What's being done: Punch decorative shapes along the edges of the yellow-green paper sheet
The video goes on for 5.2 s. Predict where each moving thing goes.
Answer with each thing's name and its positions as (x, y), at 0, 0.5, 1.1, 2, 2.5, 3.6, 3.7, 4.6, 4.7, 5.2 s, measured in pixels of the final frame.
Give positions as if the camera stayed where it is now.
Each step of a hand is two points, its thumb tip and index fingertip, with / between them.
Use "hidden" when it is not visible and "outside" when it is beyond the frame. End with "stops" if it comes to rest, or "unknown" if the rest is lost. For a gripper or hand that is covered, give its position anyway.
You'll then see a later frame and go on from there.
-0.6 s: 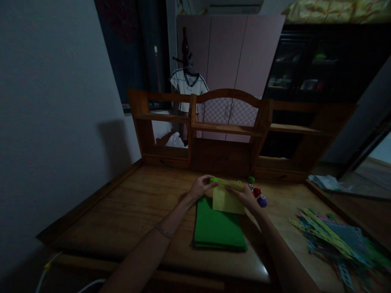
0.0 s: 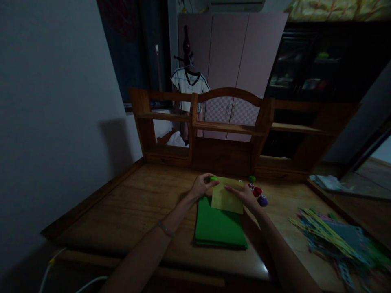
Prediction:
small lime-green craft punch: (214, 178) (209, 174) (203, 172) (207, 174) (207, 176) (216, 181) stops
left hand: (219, 183)/(217, 178) (214, 176)/(213, 173) (208, 171)/(208, 171) (205, 170)/(208, 174) (214, 176)/(212, 177) (221, 185)/(219, 179) stops

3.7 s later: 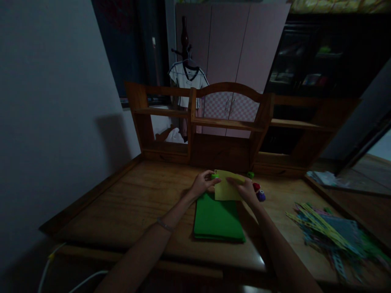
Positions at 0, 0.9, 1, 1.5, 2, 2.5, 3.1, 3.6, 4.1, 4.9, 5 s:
small lime-green craft punch: (214, 177) (214, 175) (214, 176) (214, 175) (215, 175) (214, 175) (214, 175) (214, 176) (210, 172) (192, 167) (194, 167)
left hand: (220, 181)/(217, 175) (219, 180)/(216, 175) (219, 180)/(216, 175) (219, 180)/(216, 175) (219, 180)/(216, 175) (219, 180)/(216, 175) (218, 180)/(216, 175) (219, 180)/(216, 176) (214, 173)/(212, 170) (185, 162)/(196, 167) (187, 162)/(198, 167)

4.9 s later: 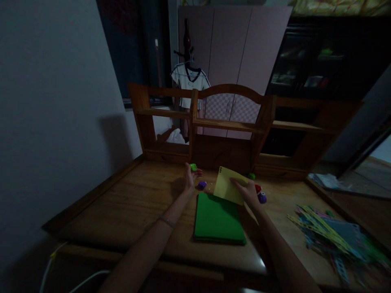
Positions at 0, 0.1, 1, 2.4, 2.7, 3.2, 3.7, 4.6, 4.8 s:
small lime-green craft punch: (193, 168) (195, 168) (213, 174) (200, 170) hidden hidden hidden (213, 175) (213, 176)
left hand: (186, 163)/(197, 168) (188, 163)/(199, 168) (217, 177)/(214, 174) (205, 169)/(204, 172) (201, 168)/(203, 172) (199, 165)/(201, 169) (212, 172)/(213, 171) (215, 176)/(216, 175) (216, 177)/(217, 176)

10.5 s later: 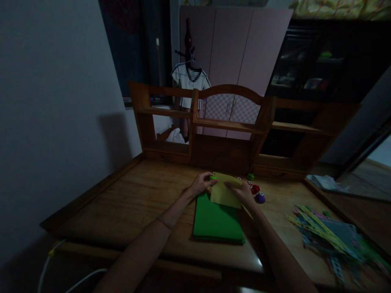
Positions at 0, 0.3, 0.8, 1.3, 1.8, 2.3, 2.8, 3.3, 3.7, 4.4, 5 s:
small lime-green craft punch: (213, 177) (213, 179) (212, 177) (208, 173) (204, 169) stops
left hand: (218, 182)/(217, 178) (219, 183)/(218, 179) (217, 180)/(215, 178) (214, 175)/(213, 173) (204, 166)/(205, 169) stops

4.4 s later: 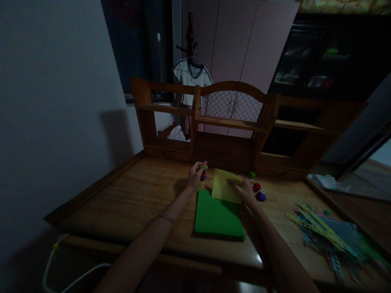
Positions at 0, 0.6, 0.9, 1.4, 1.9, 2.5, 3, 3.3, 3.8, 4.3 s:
small lime-green craft punch: (206, 167) (206, 167) (205, 167) (212, 170) (213, 170) (215, 174) stops
left hand: (206, 164)/(206, 168) (206, 164)/(206, 168) (206, 164)/(206, 167) (214, 170)/(213, 168) (215, 171)/(213, 171) (218, 176)/(217, 175) (220, 180)/(219, 175) stops

